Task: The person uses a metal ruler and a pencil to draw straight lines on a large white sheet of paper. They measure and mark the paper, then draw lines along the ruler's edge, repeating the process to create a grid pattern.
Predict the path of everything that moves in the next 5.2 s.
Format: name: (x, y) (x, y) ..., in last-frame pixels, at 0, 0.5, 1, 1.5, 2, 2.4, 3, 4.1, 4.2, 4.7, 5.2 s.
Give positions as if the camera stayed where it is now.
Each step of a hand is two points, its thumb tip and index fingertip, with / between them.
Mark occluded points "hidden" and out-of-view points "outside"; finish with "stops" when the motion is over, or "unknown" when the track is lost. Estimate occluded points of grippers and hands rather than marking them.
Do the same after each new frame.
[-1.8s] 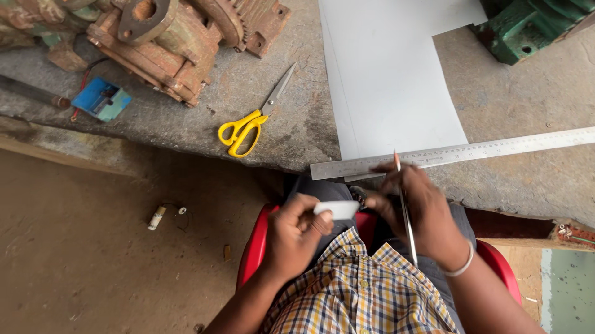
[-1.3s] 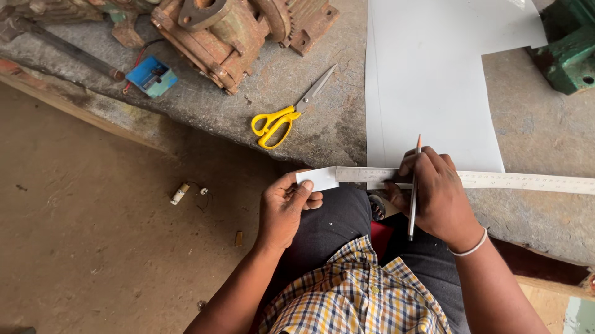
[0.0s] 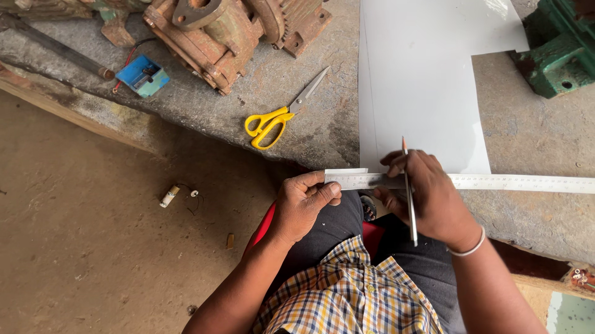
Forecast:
long metal ruler: (465, 182) (468, 181) (469, 180) (471, 182) (473, 182) (466, 182) (459, 182) (451, 183) stops
black pencil: (409, 191) (404, 182) (404, 183) (405, 182) (405, 178) (401, 178) (454, 187) (399, 202) stops
small white paper piece: (346, 172) (349, 172) (348, 172) (348, 172) (346, 172) (340, 173) (329, 172) stops
left hand: (337, 186)/(342, 180) (340, 186)/(345, 179) (340, 186)/(345, 179) (340, 187)/(344, 179) (337, 186)/(342, 178) (350, 193)/(352, 177) (342, 183)/(347, 176) stops
right hand: (378, 194)/(392, 176) (372, 182)/(384, 176) (371, 181)/(386, 175) (372, 182)/(386, 176) (372, 179)/(386, 172) (367, 181)/(384, 173) (402, 159)/(383, 155) (355, 189)/(366, 182) (355, 189)/(365, 181) stops

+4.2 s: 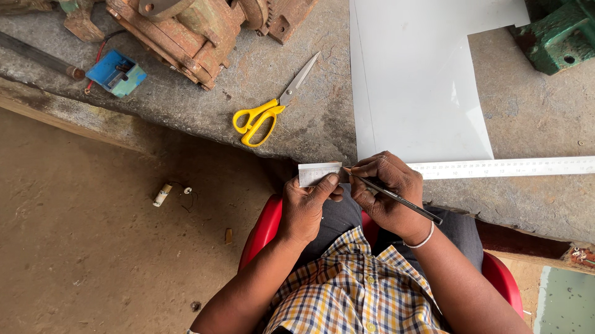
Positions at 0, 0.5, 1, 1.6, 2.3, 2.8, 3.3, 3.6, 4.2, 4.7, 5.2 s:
long metal ruler: (446, 170) (446, 170) (447, 169) (449, 170) (450, 170) (452, 170) (453, 169) (455, 173) (530, 167) (525, 165) (509, 163)
black pencil: (394, 197) (393, 195) (393, 195) (392, 195) (390, 196) (389, 192) (389, 192) (416, 190) (491, 182) (494, 182) (455, 177)
small white paper piece: (319, 168) (319, 168) (318, 168) (318, 168) (317, 168) (317, 168) (317, 167) (318, 166) (299, 106) (296, 103) (296, 103)
left hand: (332, 178)/(338, 170) (332, 178)/(337, 170) (331, 178)/(337, 171) (331, 178)/(336, 169) (330, 178)/(336, 171) (330, 178)/(335, 171) (330, 178)/(335, 170) (331, 179)/(334, 177) (306, 120)/(268, 70) (372, 209)/(368, 178) (374, 215)/(377, 182)
right hand: (347, 185)/(358, 176) (347, 185)/(358, 177) (345, 189)/(357, 179) (344, 193)/(356, 180) (344, 192)/(356, 182) (344, 186)/(355, 178) (347, 185)/(356, 180) (379, 181)/(382, 160) (456, 174)/(460, 149) (461, 181)/(464, 152) (426, 167)/(428, 153)

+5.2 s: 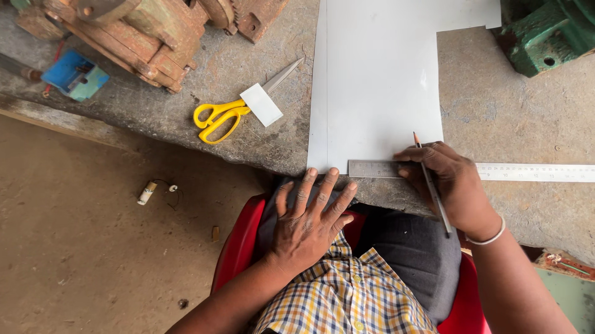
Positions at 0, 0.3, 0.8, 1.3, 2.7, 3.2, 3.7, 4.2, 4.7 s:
long metal ruler: (488, 172) (491, 170) (465, 166) (455, 167) (470, 165) (472, 165) (488, 166) (482, 177) (479, 175)
black pencil: (432, 185) (495, 191) (481, 191) (505, 177) (410, 150) (436, 140) (479, 190) (465, 202) (464, 198)
left hand: (350, 221)/(352, 187) (359, 220)/(351, 180) (355, 213)/(339, 177) (352, 211)/(340, 178) (349, 208)/(339, 178) (351, 208)/(338, 178) (347, 202)/(349, 172) (335, 204)/(346, 176) (334, 204)/(346, 176)
right hand: (403, 173)/(405, 159) (456, 180)/(465, 161) (446, 176)/(454, 165) (455, 159)/(447, 148) (366, 167)/(369, 159) (393, 140)/(385, 138) (429, 183)/(440, 161) (426, 187)/(433, 171) (427, 182)/(433, 169)

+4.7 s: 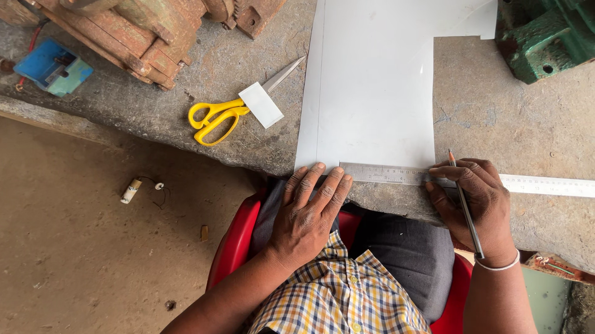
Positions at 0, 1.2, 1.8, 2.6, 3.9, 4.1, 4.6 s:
long metal ruler: (482, 181) (481, 177) (480, 178) (491, 181) (505, 184) (508, 182) (510, 182)
black pencil: (466, 204) (420, 148) (419, 149) (465, 188) (446, 156) stops
left hand: (333, 205)/(346, 177) (328, 202)/(345, 174) (329, 202)/(345, 176) (356, 212)/(353, 177) (350, 209)/(368, 180) stops
right hand: (428, 186)/(436, 174) (378, 165)/(375, 156) (376, 167)/(375, 156) (428, 186)/(441, 161) (403, 168)/(402, 157) (399, 171)/(399, 161) (399, 169)/(399, 161)

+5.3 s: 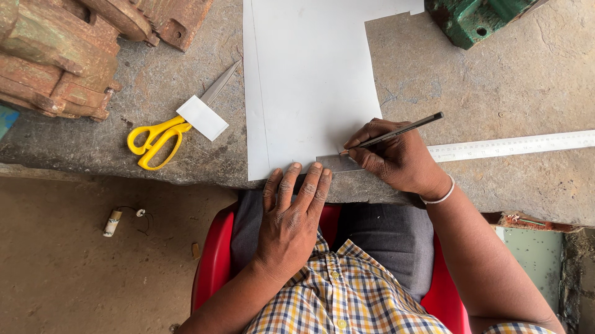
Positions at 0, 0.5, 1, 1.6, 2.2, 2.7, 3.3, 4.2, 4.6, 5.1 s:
long metal ruler: (462, 150) (481, 155) (479, 153) (479, 153) (485, 149) (487, 146) (490, 147) (509, 150) (506, 149) (513, 149)
black pencil: (391, 134) (475, 176) (476, 173) (504, 155) (425, 130) (420, 130) (418, 132) (490, 174) (486, 173) (533, 168)
left hand: (314, 207)/(324, 173) (343, 209)/(346, 172) (339, 208)/(347, 173) (339, 206)/(347, 171) (340, 202)/(349, 172) (339, 204)/(348, 171) (342, 204)/(349, 172) (367, 207)/(374, 171) stops
right hand: (356, 154)/(353, 147) (433, 177)/(445, 152) (443, 160)/(455, 145) (456, 141)/(445, 135) (380, 153)/(380, 143) (377, 152)/(378, 145) (377, 153)/(378, 147) (451, 162)/(462, 146) (450, 160)/(459, 145) (476, 137)/(465, 123)

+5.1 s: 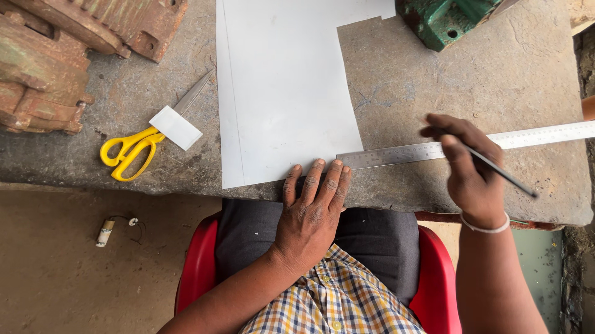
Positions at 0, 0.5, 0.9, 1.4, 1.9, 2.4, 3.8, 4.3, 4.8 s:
long metal ruler: (476, 146) (485, 140) (485, 140) (486, 140) (487, 142) (486, 147) (489, 130) (500, 141) (504, 148)
black pencil: (491, 164) (415, 128) (411, 129) (411, 128) (441, 158) (451, 202) (451, 110) (453, 112) (453, 118)
large white paper sheet: (284, 79) (284, 79) (284, 79) (284, 79) (284, 79) (285, 92) (272, 82) (270, 82) (277, 88)
left hand: (341, 206)/(345, 172) (344, 209)/(345, 172) (343, 209)/(345, 171) (343, 209)/(345, 172) (345, 209)/(346, 171) (336, 215)/(345, 197) (305, 196)/(313, 177) (292, 191)/(305, 171) (313, 201)/(321, 181)
right hand: (436, 136)/(427, 122) (372, 152)/(373, 144) (367, 154)/(371, 149) (367, 153)/(370, 148) (406, 137)/(404, 130) (420, 195)/(432, 182) (438, 121)/(443, 100) (432, 126)/(449, 104) (440, 124)/(443, 112)

